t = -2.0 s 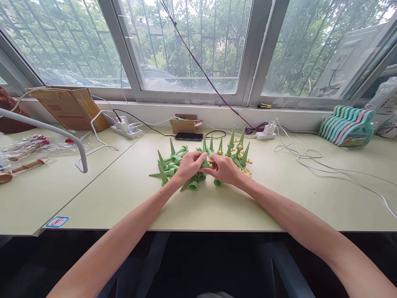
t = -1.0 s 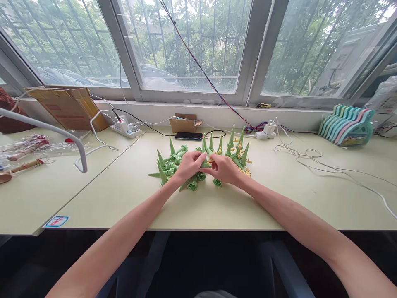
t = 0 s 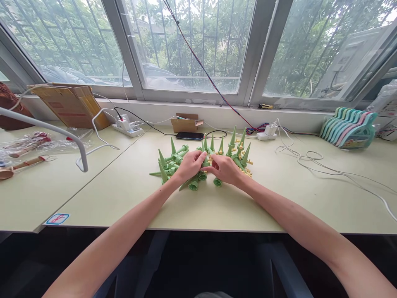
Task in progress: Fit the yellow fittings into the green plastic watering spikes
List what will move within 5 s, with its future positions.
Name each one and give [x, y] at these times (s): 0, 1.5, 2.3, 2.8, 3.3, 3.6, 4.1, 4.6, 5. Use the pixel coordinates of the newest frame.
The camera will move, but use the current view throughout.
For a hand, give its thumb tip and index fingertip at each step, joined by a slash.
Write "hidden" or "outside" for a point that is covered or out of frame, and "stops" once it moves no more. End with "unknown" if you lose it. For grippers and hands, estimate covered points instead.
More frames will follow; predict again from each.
left hand: [208, 152]/[200, 163] [210, 157]/[208, 159] stops
right hand: [202, 170]/[213, 168] [213, 158]/[218, 166] [212, 159]/[220, 166] [211, 159]/[219, 166] [210, 160]/[217, 166] [208, 162]/[214, 168] stops

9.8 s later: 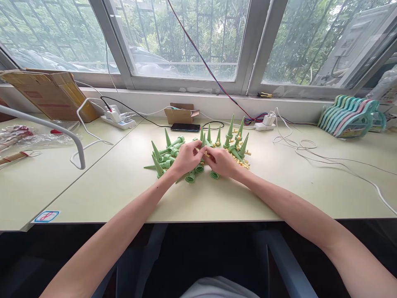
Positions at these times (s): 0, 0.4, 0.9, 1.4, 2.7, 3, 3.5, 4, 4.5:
green plastic watering spike: [203, 146] [202, 145] [203, 146] [202, 148] [195, 141] [197, 142] [197, 142] [200, 145] [197, 143]
left hand: [207, 149]/[201, 152] [206, 148]/[199, 152] [210, 147]/[204, 152] [207, 143]/[210, 152] [202, 140]/[198, 147] [205, 142]/[197, 150] [205, 142]/[196, 150] [207, 148]/[203, 154] [204, 142]/[197, 152]
right hand: [204, 156]/[206, 159] [205, 154]/[210, 160] [206, 154]/[213, 161] [203, 157]/[212, 165] [213, 145]/[218, 154] [215, 147]/[216, 152] [209, 161]/[217, 163] [212, 161]/[218, 164] [214, 156]/[217, 160]

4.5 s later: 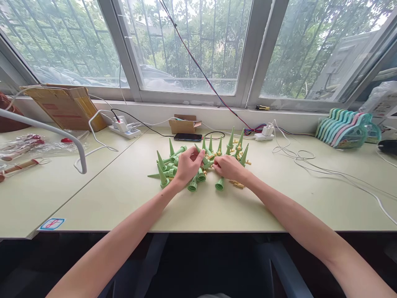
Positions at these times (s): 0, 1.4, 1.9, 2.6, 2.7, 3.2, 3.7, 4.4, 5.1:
green plastic watering spike: [200, 152] [202, 160] [202, 159] [201, 160] [201, 160] [201, 160] [203, 160] [201, 153] [201, 154]
left hand: [206, 151]/[200, 160] [212, 163]/[206, 168] [214, 163]/[208, 166] [213, 160]/[211, 162] [213, 160]/[211, 163] [213, 159]/[211, 163] [213, 164]/[210, 167] [208, 154]/[205, 158] [208, 153]/[204, 157]
right hand: [215, 165]/[218, 169] [217, 155]/[216, 157] [218, 152]/[217, 156] [215, 156]/[214, 161] [215, 156]/[214, 161] [216, 155]/[214, 160] [219, 151]/[218, 156] stops

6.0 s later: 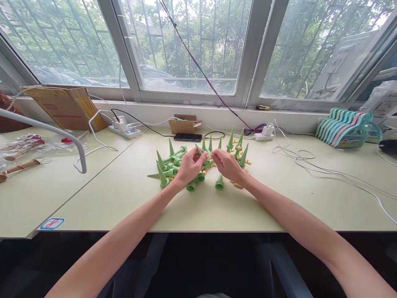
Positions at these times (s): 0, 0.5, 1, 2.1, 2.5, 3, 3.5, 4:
right hand: [213, 156]/[212, 160] [211, 157]/[212, 161] [211, 157]/[218, 164] [212, 157]/[221, 164] [212, 157]/[213, 161] [211, 157]/[219, 165] [210, 158]/[216, 165] [209, 159]/[214, 164]

